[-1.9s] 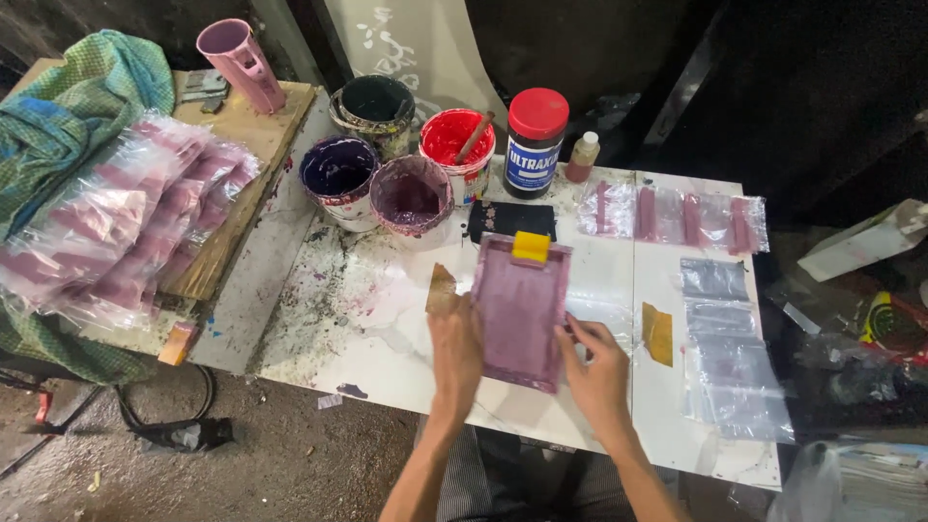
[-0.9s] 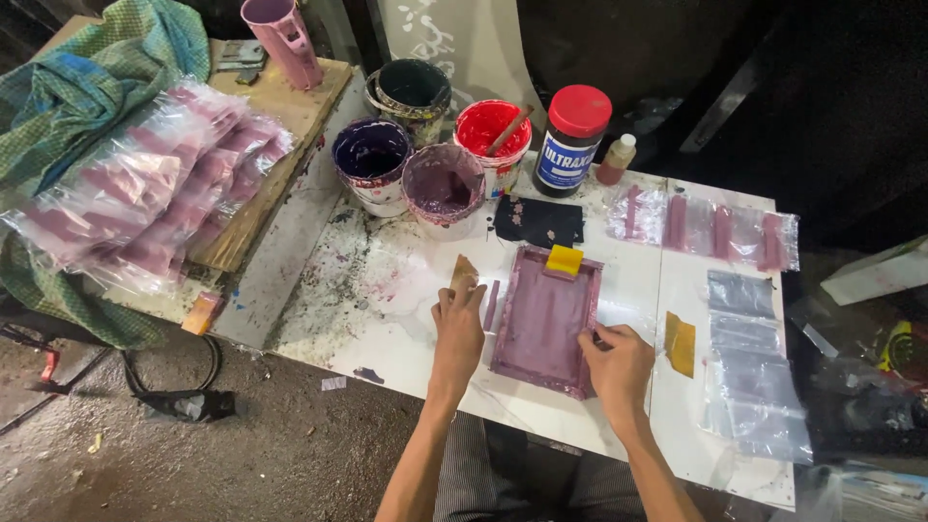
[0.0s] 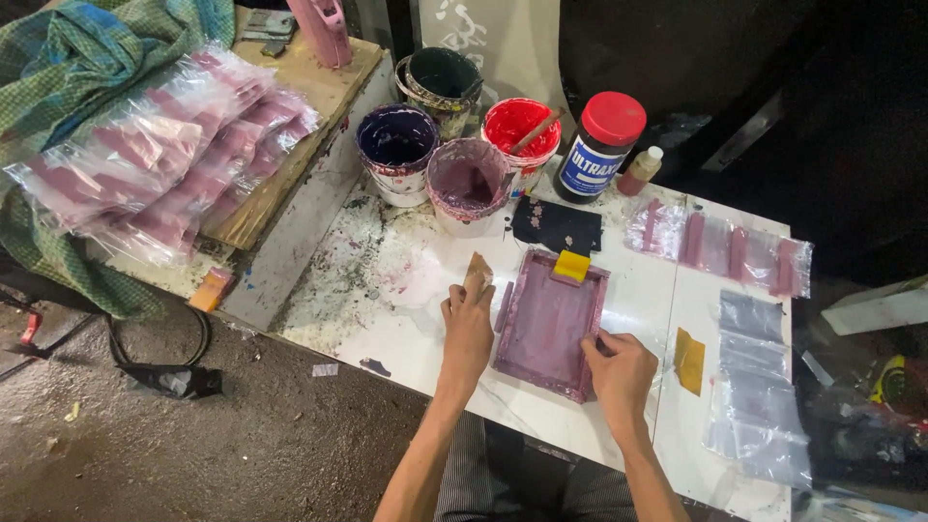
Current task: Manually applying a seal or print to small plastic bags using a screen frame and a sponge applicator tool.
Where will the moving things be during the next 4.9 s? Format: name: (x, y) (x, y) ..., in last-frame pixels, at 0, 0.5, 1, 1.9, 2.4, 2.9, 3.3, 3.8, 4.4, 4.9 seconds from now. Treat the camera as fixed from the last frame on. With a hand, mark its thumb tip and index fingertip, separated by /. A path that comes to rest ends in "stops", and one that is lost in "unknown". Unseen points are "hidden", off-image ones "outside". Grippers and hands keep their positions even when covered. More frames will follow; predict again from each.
yellow sponge applicator: (571, 267) (570, 267) (572, 265) (581, 265) (583, 265) (582, 265) (575, 275) (572, 290) (564, 299) (547, 351)
left hand: (475, 318)/(490, 294) (477, 317)/(490, 293) (490, 310)/(505, 293) (513, 325)/(518, 311) (549, 363)/(522, 305) (555, 393)/(523, 315) (554, 392)/(523, 315) (548, 392)/(523, 316) (540, 385)/(523, 317) (538, 388)/(522, 317)
right hand: (590, 341)/(599, 332) (586, 343)/(600, 333) (607, 337)/(610, 331) (601, 371)/(599, 352) (640, 358)/(632, 353) (589, 273)/(589, 256) (571, 277)/(568, 275) (572, 298)/(565, 295) (564, 308)/(559, 306) (545, 373)/(546, 354)

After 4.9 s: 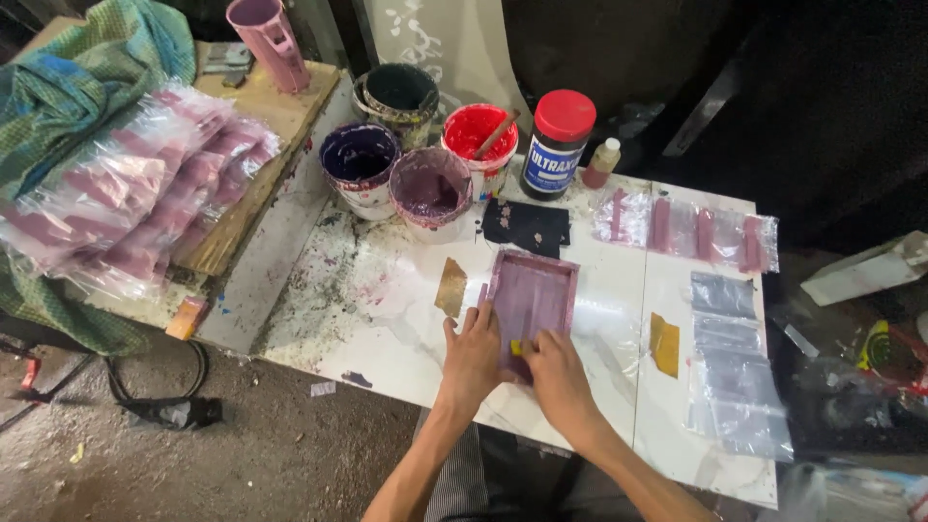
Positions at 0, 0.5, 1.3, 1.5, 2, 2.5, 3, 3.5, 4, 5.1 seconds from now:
yellow sponge applicator: (523, 348) (529, 317) (543, 262) (544, 260) (552, 264) stops
white bucket of mauve ink: (431, 193) (431, 193) (431, 193) (431, 193) (430, 195) (432, 193) (462, 234) (480, 251) (486, 257) (498, 263)
mauve ink-coated stirring stick: hidden hidden hidden hidden (459, 191) (457, 196) (493, 234) (493, 286) (511, 279) (525, 301)
left hand: (516, 386)/(494, 317) (518, 383)/(498, 319) (519, 384)/(496, 316) (523, 390)/(495, 317) (464, 230)/(395, 195) (469, 215)/(399, 180) (466, 252)/(416, 212) (483, 265)/(436, 233) (486, 268)/(442, 237) (499, 285)/(453, 247)
right hand: (525, 370)/(524, 352) (530, 337)/(522, 327) (546, 261)/(541, 253) (539, 235)/(535, 227) (454, 190)/(452, 182) (453, 195)/(448, 190) (508, 240)/(495, 234) (506, 293)/(492, 289) (528, 288)/(517, 280) (539, 324)/(538, 310)

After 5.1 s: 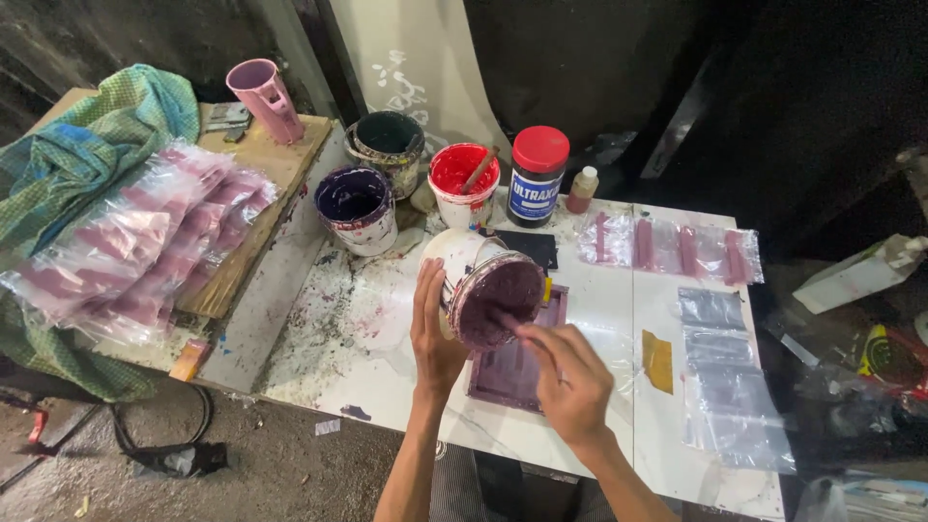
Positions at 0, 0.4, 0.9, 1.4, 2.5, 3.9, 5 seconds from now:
white bucket of mauve ink: (486, 289) (486, 290) (480, 283) (458, 279) stops
mauve ink-coated stirring stick: (513, 323) (536, 311) (553, 293) (577, 301) (579, 322) (580, 324) (579, 303)
left hand: (488, 309)/(440, 276) (473, 308)/(444, 277) (473, 297)/(434, 264) (458, 304)/(411, 269) stops
right hand: (525, 344)/(523, 331) (556, 324)/(550, 315) (608, 308)/(601, 297) (635, 319)/(627, 312) (621, 335)/(618, 323) (618, 342)/(616, 321) (635, 334)/(630, 314)

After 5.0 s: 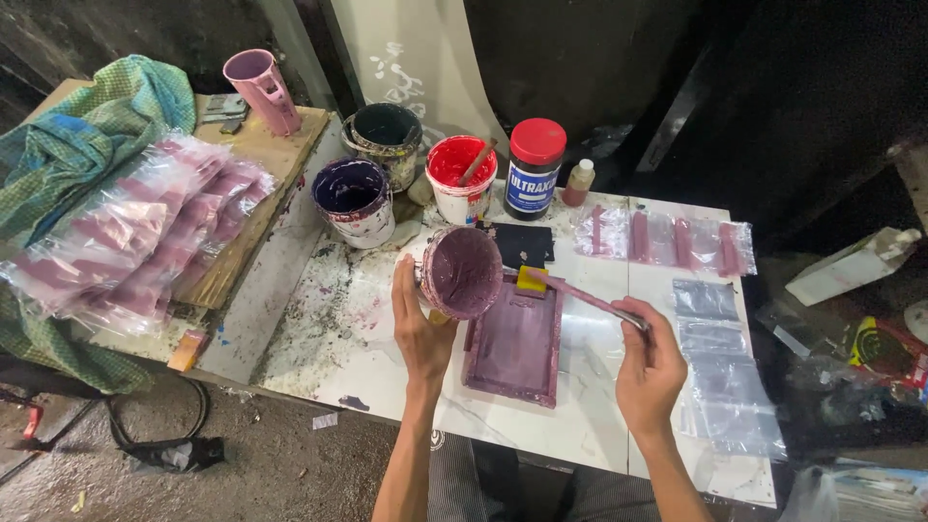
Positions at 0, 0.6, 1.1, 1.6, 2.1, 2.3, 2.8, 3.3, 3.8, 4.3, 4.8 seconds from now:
yellow sponge applicator: (532, 280) (532, 280) (532, 280) (532, 280) (532, 280) (530, 291) (514, 327) (523, 300) (524, 302) (514, 368) (529, 288)
white bucket of mauve ink: (458, 273) (429, 239) (417, 218) stops
left hand: (459, 297)/(409, 262) (462, 257)/(393, 228) (455, 243)/(384, 228) (490, 340)/(473, 311) (510, 392)/(475, 319) (503, 398)/(481, 327) (496, 394)/(482, 332) stops
right hand: (630, 323)/(625, 303) (553, 313)/(557, 276) (559, 329)/(557, 301) (552, 270)/(548, 257) (534, 280)/(533, 270) (534, 293)/(527, 290) (515, 342)/(511, 339) (529, 302)/(522, 302) (533, 306)/(525, 305) (525, 378)/(511, 372) (532, 292)/(525, 288)

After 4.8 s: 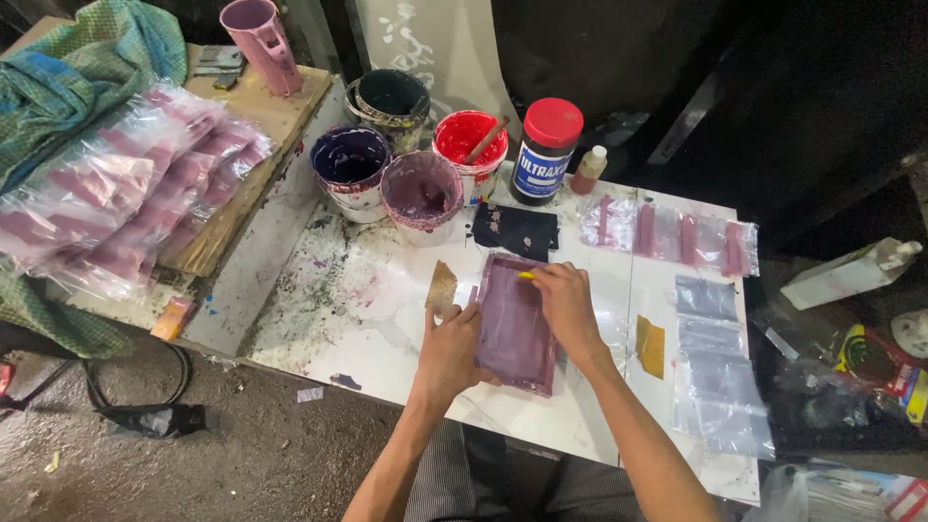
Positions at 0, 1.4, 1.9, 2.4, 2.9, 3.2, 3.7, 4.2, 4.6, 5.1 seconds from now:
yellow sponge applicator: (532, 276) (520, 318) (525, 269) stops
left hand: (491, 384)/(479, 319) (491, 383)/(480, 319) (491, 385)/(479, 320) (437, 330)/(458, 306) (429, 330)/(456, 312) (429, 330)/(457, 314) (432, 327)/(457, 320) (438, 324)/(456, 320) stops
right hand: (534, 279)/(527, 275) (525, 326)/(519, 327) (528, 270)/(524, 264) (575, 327)/(563, 305) (546, 353)/(559, 324) stops

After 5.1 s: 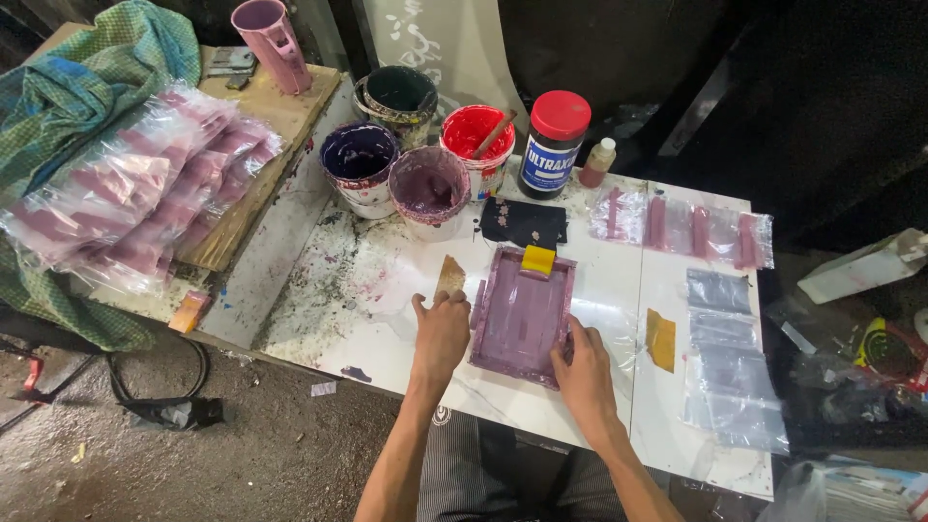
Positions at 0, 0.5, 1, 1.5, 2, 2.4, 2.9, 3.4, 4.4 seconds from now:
purple-stained screen printing frame: (523, 318) (522, 318) (522, 318) (560, 324) (573, 333) stops
yellow sponge applicator: (538, 260) (538, 262) (539, 260) (574, 267) (585, 274) stops
right hand: (557, 349)/(569, 319) (556, 348)/(568, 320) (557, 347)/(568, 318) (591, 353)/(607, 322) (609, 363)/(620, 330) stops

